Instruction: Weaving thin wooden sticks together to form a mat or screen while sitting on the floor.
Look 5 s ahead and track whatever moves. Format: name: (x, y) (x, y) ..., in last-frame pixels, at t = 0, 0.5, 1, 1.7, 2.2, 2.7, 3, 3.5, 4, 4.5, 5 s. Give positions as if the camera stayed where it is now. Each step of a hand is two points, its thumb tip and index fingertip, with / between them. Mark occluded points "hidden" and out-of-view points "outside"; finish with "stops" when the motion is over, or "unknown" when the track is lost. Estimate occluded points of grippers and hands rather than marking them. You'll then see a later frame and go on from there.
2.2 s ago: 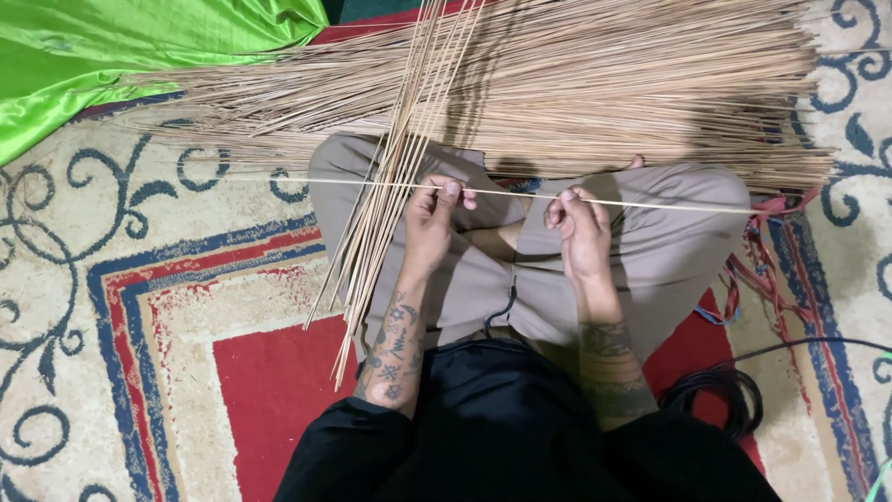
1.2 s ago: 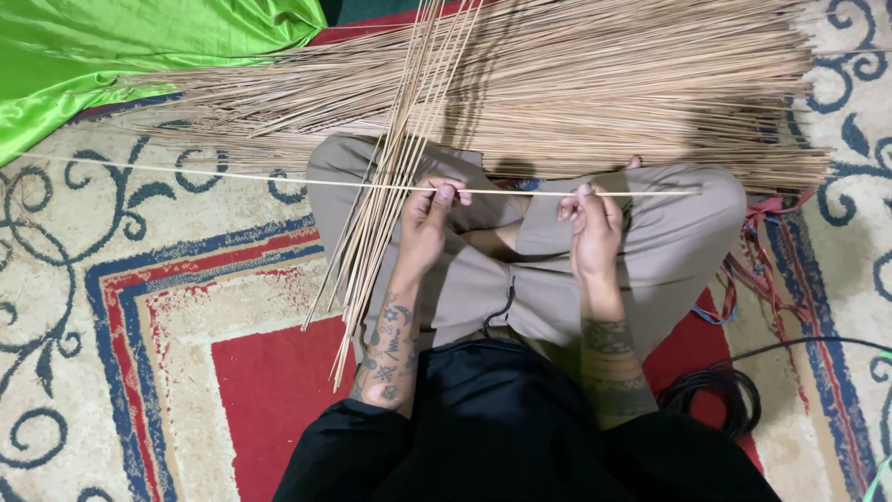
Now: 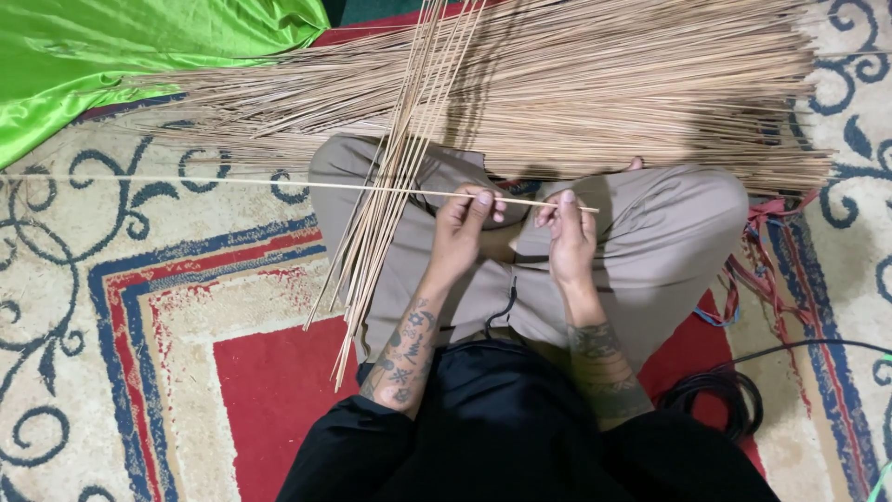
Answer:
bundle of thin wooden sticks: (404, 146) (404, 146) (404, 146) (404, 146) (404, 146) (404, 146) (404, 146) (425, 142) (419, 143) (412, 128) (412, 128)
single thin wooden stick: (279, 181) (280, 172) (244, 166) (425, 75) (672, 55) (563, 32) (515, 15) (473, 92) hidden hidden hidden
left hand: (485, 193)/(498, 198) (510, 212)/(521, 201) (448, 185)/(464, 184) (539, 243)/(541, 248) (521, 249)/(519, 250) (507, 206)/(511, 203) (498, 103)/(494, 96) (416, 242)/(413, 244) (394, 266)/(382, 265) (508, 199)/(498, 192) (494, 150)/(486, 157)
right hand: (571, 192)/(547, 212) (554, 199)/(535, 230) (560, 192)/(544, 212) (540, 186)/(516, 186) (669, 75)/(633, 78) outside (514, 40)/(502, 31) (489, 41)/(496, 3) (464, 57)/(481, 27) (537, 163)/(530, 154) (557, 136)/(541, 131)

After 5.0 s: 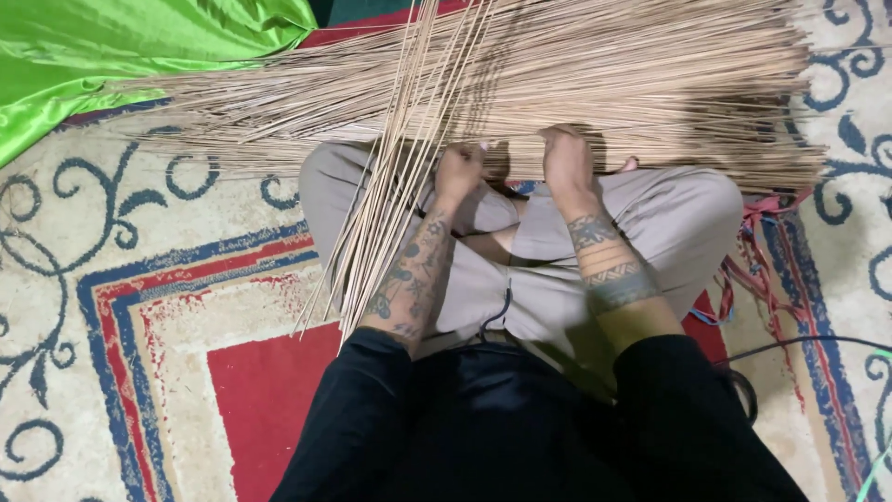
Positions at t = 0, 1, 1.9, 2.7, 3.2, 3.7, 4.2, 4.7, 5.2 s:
bundle of thin wooden sticks: (408, 132) (439, 96) (574, 86) (558, 62) (558, 76) (522, 94) (523, 95) (527, 93) (529, 101)
left hand: (490, 152)/(482, 159) (441, 132)/(435, 140) (476, 265)/(479, 229) (467, 220)/(478, 187) (507, 176)/(516, 176) (499, 176)/(503, 177) (498, 176)/(500, 179) (475, 161)/(481, 167) (503, 178)/(503, 184)
right hand: (553, 138)/(536, 133) (506, 149)/(498, 149) (572, 72)/(551, 86) (513, 141)/(502, 153) (525, 172)/(514, 166) (504, 193)/(506, 193) (508, 192)/(511, 190) stops

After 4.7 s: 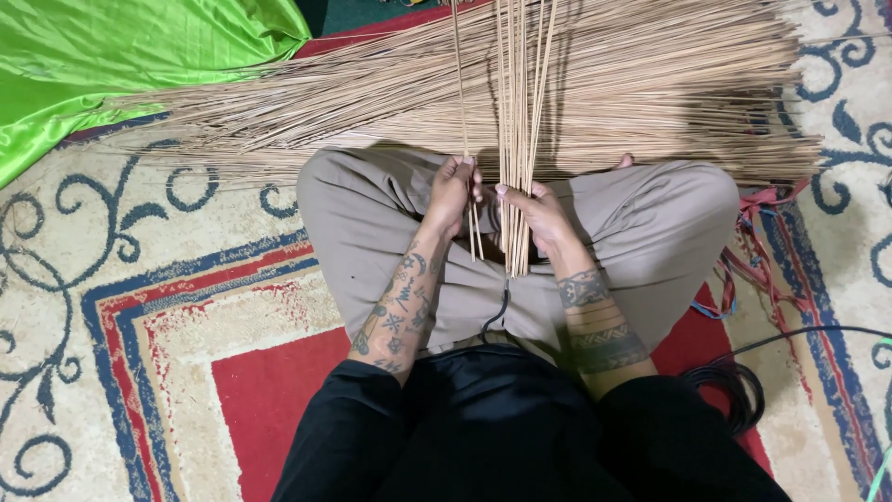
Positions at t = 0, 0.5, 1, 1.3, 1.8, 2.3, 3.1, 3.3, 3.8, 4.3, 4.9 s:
left hand: (467, 160)/(474, 165) (495, 175)/(496, 181) (466, 164)/(472, 174) (497, 172)/(496, 177) (498, 179)/(497, 181) (498, 179)/(499, 178) (499, 171)/(499, 190) (483, 169)/(489, 180) (489, 170)/(487, 176) (504, 172)/(502, 177) (486, 158)/(489, 169)
right hand: (501, 189)/(507, 189) (499, 191)/(507, 188) (502, 186)/(507, 187) (500, 188)/(506, 188) (503, 189)/(507, 187) (505, 187)/(511, 184) (501, 185)/(506, 187) (510, 178)/(507, 178) (511, 181)/(506, 176) (508, 182)/(510, 179) (515, 177)/(515, 174)

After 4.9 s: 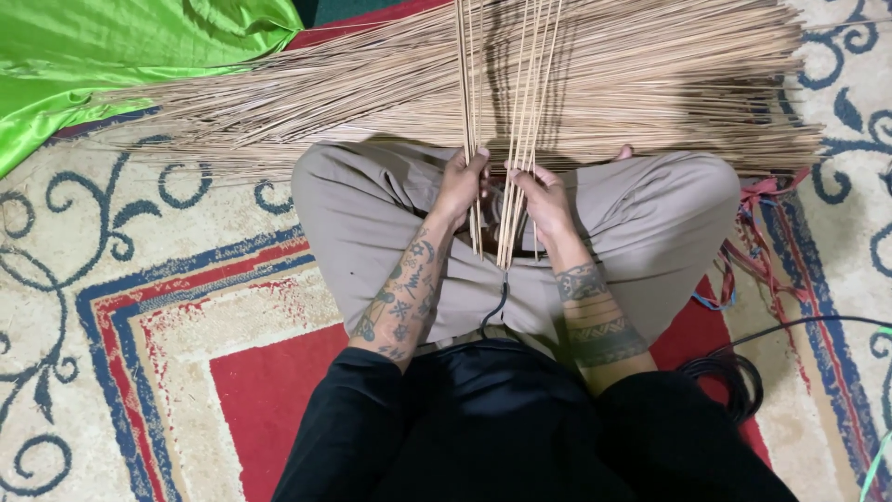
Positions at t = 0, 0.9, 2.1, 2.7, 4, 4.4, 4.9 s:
bundle of thin wooden sticks: (499, 91) (488, 89) (500, 72) (574, 23) (516, 68) (464, 64) (363, 84)
left hand: (483, 151)/(486, 162) (491, 163)/(494, 170) (512, 188)/(507, 181) (467, 245)/(463, 212) (485, 250)/(484, 243) (461, 147)/(457, 152) (363, 142)/(354, 136)
right hand: (513, 170)/(513, 167) (517, 173)/(507, 172) (513, 109)/(493, 124) (569, 36)/(545, 52) (505, 79)/(493, 90) (448, 101)/(442, 100) (524, 140)/(528, 134)

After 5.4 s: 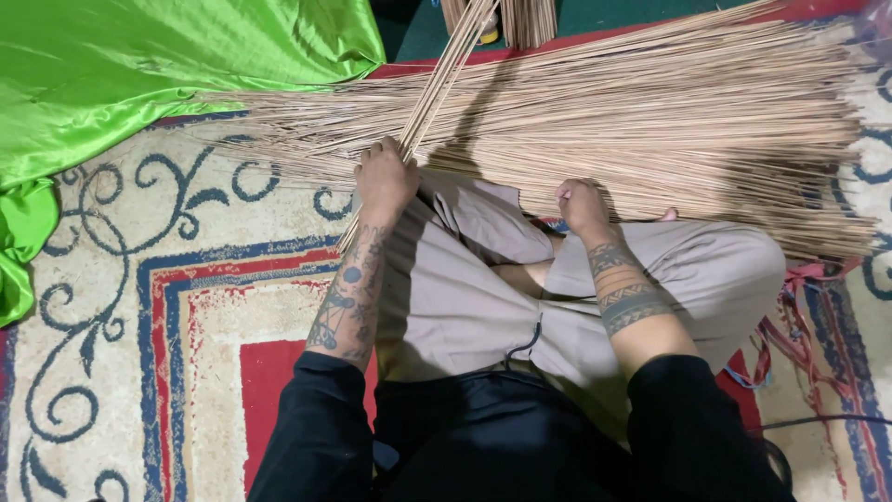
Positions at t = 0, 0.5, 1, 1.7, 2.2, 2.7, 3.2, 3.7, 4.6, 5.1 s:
single thin wooden stick: hidden hidden hidden hidden (714, 191) (717, 209) (651, 208) (644, 211) (654, 219) (652, 216)
left hand: (412, 164)/(393, 152) (456, 157)/(434, 132) (511, 188)/(496, 172) (506, 178)/(510, 183) (533, 183)/(544, 177) (523, 184)/(523, 184) (499, 197)/(497, 193) (502, 195)/(507, 191) (520, 207)/(534, 206) (525, 213)/(538, 216)
right hand: (560, 201)/(556, 197) (554, 194)/(559, 179) (515, 198)/(528, 183) (587, 179)/(582, 172) (676, 170)/(745, 188) (701, 197)/(674, 195) (595, 196)/(582, 197) (583, 201)/(569, 199) (568, 210)/(557, 208) (573, 209)/(561, 218)

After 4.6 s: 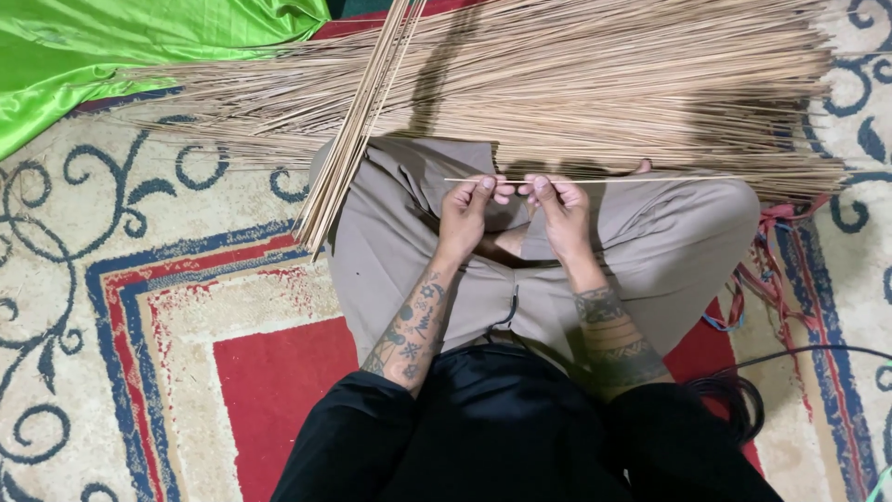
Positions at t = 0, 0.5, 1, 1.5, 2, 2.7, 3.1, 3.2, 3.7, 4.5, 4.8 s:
bundle of thin wooden sticks: (364, 103) (364, 103) (364, 103) (389, 81) (396, 63) (355, 33) (407, 92) (409, 92) (411, 85) (386, 109) (386, 109)
single thin wooden stick: (627, 180) (625, 177) (620, 172) (618, 175) (622, 176) (629, 177) (632, 177) (632, 176) (631, 170) (611, 172) (610, 174)
left hand: (488, 179)/(503, 177) (494, 186)/(508, 187) (348, 128)/(310, 93) (432, 82)/(387, 32) (430, 55)/(414, 57) (399, 26)/(380, 40) (428, 71)/(424, 82) (429, 71)/(429, 80) (450, 69)/(406, 20) (469, 181)/(485, 182) (486, 185)/(491, 189)
right hand: (539, 178)/(527, 176) (544, 176)/(532, 186) (544, 171)/(537, 172) (535, 168)/(526, 177) (532, 174)/(524, 180) (536, 176)/(528, 180) (534, 171)/(524, 182) (534, 171)/(525, 181) (536, 163)/(528, 173) (521, 171)/(513, 174) (521, 171)/(512, 175)

